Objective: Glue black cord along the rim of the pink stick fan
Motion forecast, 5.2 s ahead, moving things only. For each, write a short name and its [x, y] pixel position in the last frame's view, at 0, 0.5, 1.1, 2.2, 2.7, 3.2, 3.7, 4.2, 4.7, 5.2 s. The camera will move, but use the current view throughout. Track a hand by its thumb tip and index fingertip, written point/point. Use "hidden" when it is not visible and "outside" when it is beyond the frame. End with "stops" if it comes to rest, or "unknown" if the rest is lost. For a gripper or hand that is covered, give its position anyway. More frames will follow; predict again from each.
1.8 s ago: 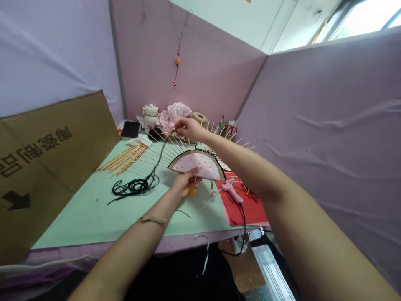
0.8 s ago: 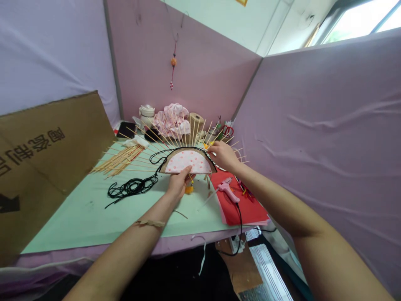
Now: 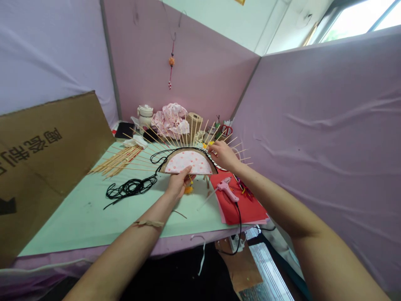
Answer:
pink semicircular stick fan: [188, 161] [191, 162] [190, 162] [193, 164] stops
left hand: [192, 167]/[188, 165] [193, 167]/[189, 166] [193, 167]/[189, 165] [196, 169]/[192, 166] stops
right hand: [212, 152]/[208, 153] [214, 150]/[207, 148] [216, 154]/[210, 155] [215, 155]/[211, 156] [211, 156]/[211, 160] [212, 155]/[211, 158] [211, 156]/[211, 160] [215, 156]/[214, 159] [215, 160]/[216, 163] [217, 160]/[216, 163]

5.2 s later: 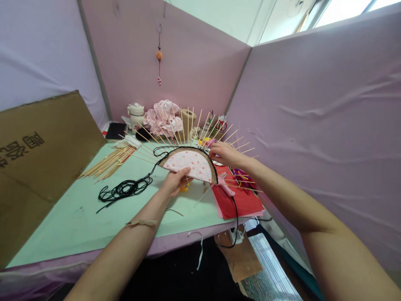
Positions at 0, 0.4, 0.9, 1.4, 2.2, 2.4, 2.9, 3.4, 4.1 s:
right hand: [211, 156]/[210, 159] [213, 150]/[209, 150] [210, 152]/[208, 154] [210, 152]/[209, 155] [208, 150]/[207, 152] [205, 151]/[206, 155] [208, 152]/[208, 156] [208, 152]/[208, 156] [207, 149]/[205, 151]

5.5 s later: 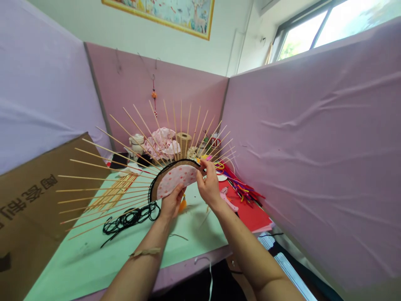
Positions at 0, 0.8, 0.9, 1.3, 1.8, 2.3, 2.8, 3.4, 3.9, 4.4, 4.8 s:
pink semicircular stick fan: [177, 176] [170, 175] [171, 175] [170, 177] [173, 181] stops
pink hot glue gun: [227, 200] [224, 199] [223, 198] [234, 188] [234, 197] [225, 196] stops
left hand: [182, 184]/[177, 177] [172, 183]/[168, 178] [172, 183]/[168, 178] [172, 183]/[168, 176] [175, 188]/[171, 182] [175, 189]/[172, 183] stops
right hand: [199, 171]/[200, 160] [224, 204]/[229, 200] [223, 203]/[228, 199] [236, 191]/[230, 195] [234, 207]/[222, 210] [226, 208]/[217, 208] [224, 208]/[216, 210] [225, 207]/[217, 210] [225, 207]/[218, 212] [224, 207]/[219, 216] [224, 208]/[220, 218]

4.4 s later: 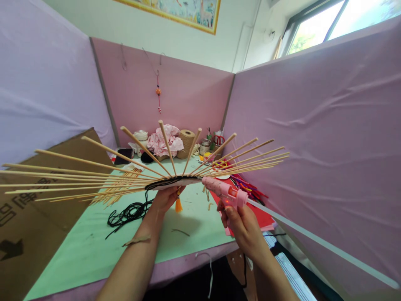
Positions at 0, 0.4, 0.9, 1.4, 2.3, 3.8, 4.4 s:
pink semicircular stick fan: [174, 180] [174, 180] [177, 177] [172, 171] [177, 174] [180, 172] [182, 174]
pink hot glue gun: [227, 193] [227, 194] [240, 197] [228, 195] [229, 198] stops
left hand: [178, 186]/[176, 181] [178, 186]/[176, 180] [179, 183]/[175, 177] [175, 178]/[171, 175] [181, 179]/[178, 173] [184, 181]/[181, 175] [186, 183]/[184, 175]
right hand: [226, 205]/[221, 213] [226, 206]/[222, 215] [236, 208]/[223, 207] [229, 195]/[233, 198] [195, 178]/[197, 164] [208, 173]/[213, 165] [204, 178]/[207, 166]

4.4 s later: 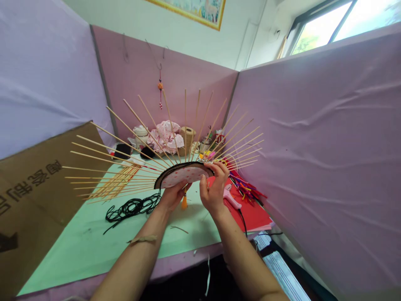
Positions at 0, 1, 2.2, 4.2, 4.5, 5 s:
right hand: [205, 176]/[209, 164] [202, 182]/[204, 171] [196, 181]/[197, 170] [208, 175]/[208, 167] [202, 177]/[202, 166] [200, 178]/[204, 166]

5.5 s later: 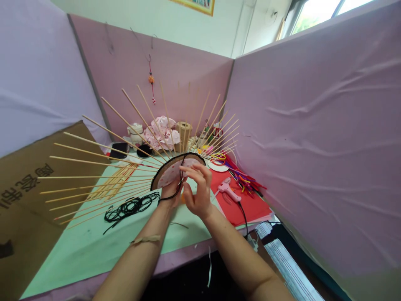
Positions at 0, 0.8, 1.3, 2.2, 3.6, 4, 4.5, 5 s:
pink hot glue gun: [229, 190] [225, 185] [231, 175] [217, 172] [216, 172] [214, 173] [210, 175] [235, 173]
left hand: [183, 173]/[180, 169] [176, 173]/[173, 171] [180, 173]/[176, 171] [188, 176]/[188, 165] [188, 176]/[188, 166] [187, 177]/[189, 166] [187, 176]/[188, 168] [182, 173]/[179, 170]
right hand: [189, 184]/[188, 172] [226, 189]/[230, 187] [232, 178]/[224, 179] [216, 178]/[207, 183] [214, 181]/[206, 184] [212, 182]/[205, 185] [208, 184]/[203, 192] [231, 180]/[231, 179]

